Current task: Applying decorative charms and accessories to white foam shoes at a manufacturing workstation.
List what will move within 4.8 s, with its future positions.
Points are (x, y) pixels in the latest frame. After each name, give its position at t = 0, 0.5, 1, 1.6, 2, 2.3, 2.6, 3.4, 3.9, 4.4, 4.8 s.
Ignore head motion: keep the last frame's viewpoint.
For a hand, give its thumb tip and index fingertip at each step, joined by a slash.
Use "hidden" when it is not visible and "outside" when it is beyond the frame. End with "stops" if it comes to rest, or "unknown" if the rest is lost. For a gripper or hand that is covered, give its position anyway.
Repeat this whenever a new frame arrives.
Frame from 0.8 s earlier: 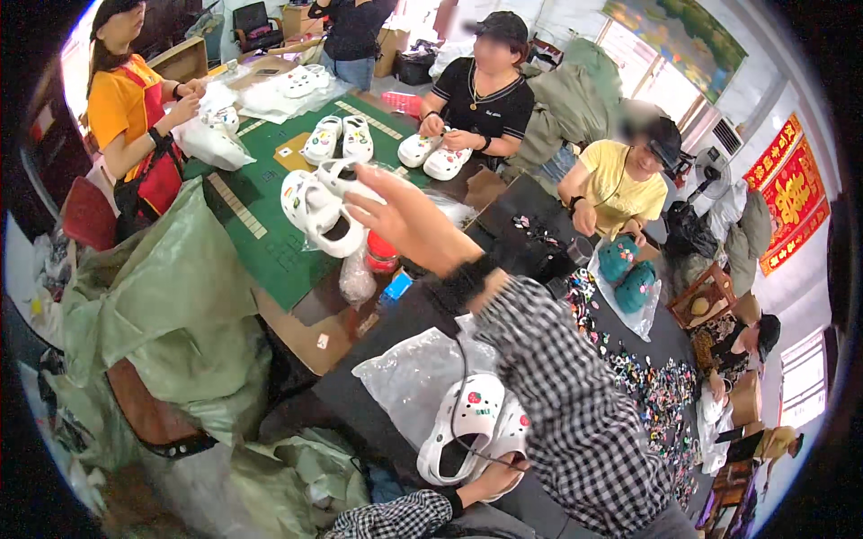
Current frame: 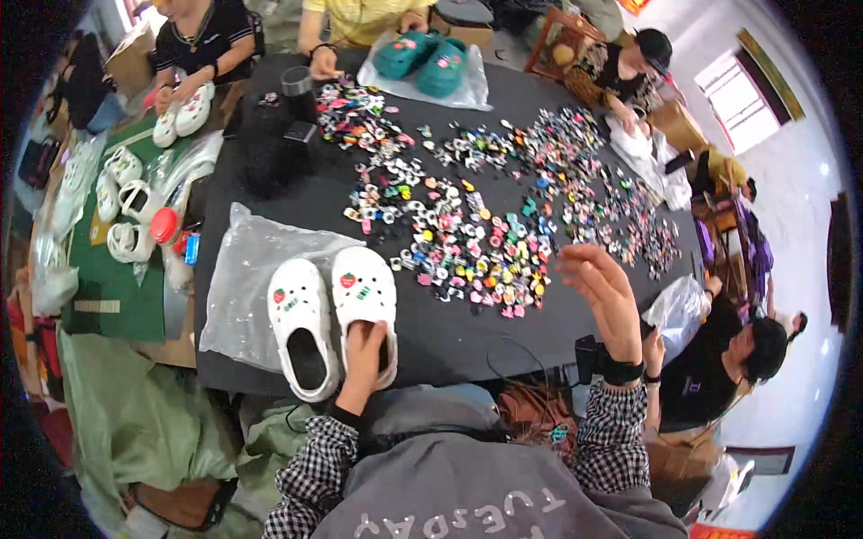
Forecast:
small number 1 shoe charm: hidden hidden hidden hidden hidden hidden hidden (459, 255) (458, 261) (383, 293) (377, 297)
right hand: (582, 266)/(567, 249) (684, 342)/(683, 318) (607, 340)/(604, 322) (471, 261)/(469, 258) (462, 261)/(464, 254) (466, 257)/(467, 250) (480, 254)/(478, 253) (462, 259)/(464, 248) (458, 262)/(462, 255) (389, 297)/(384, 290) (384, 303)/(382, 295)

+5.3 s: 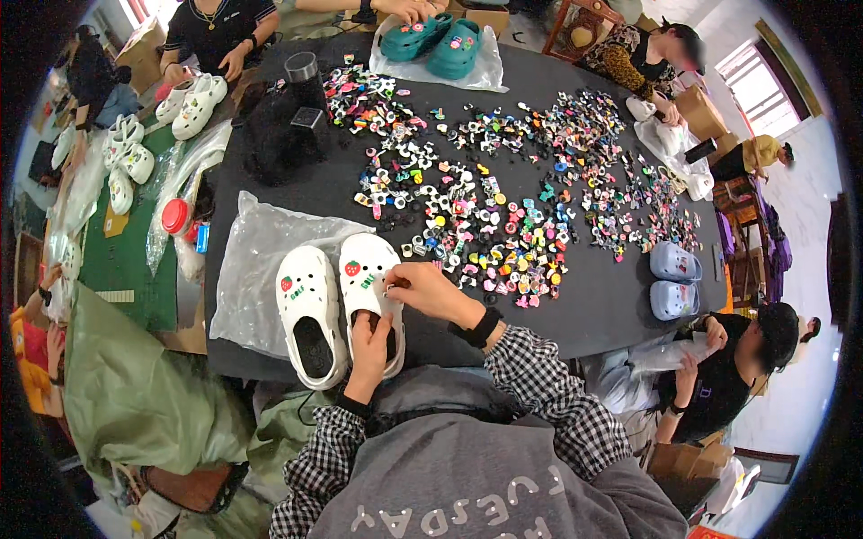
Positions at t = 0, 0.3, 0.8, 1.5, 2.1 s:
right hand: (393, 292)/(390, 283) (386, 292)/(383, 285) (381, 298)/(374, 236) (381, 296)/(380, 241) (428, 238)/(424, 230)

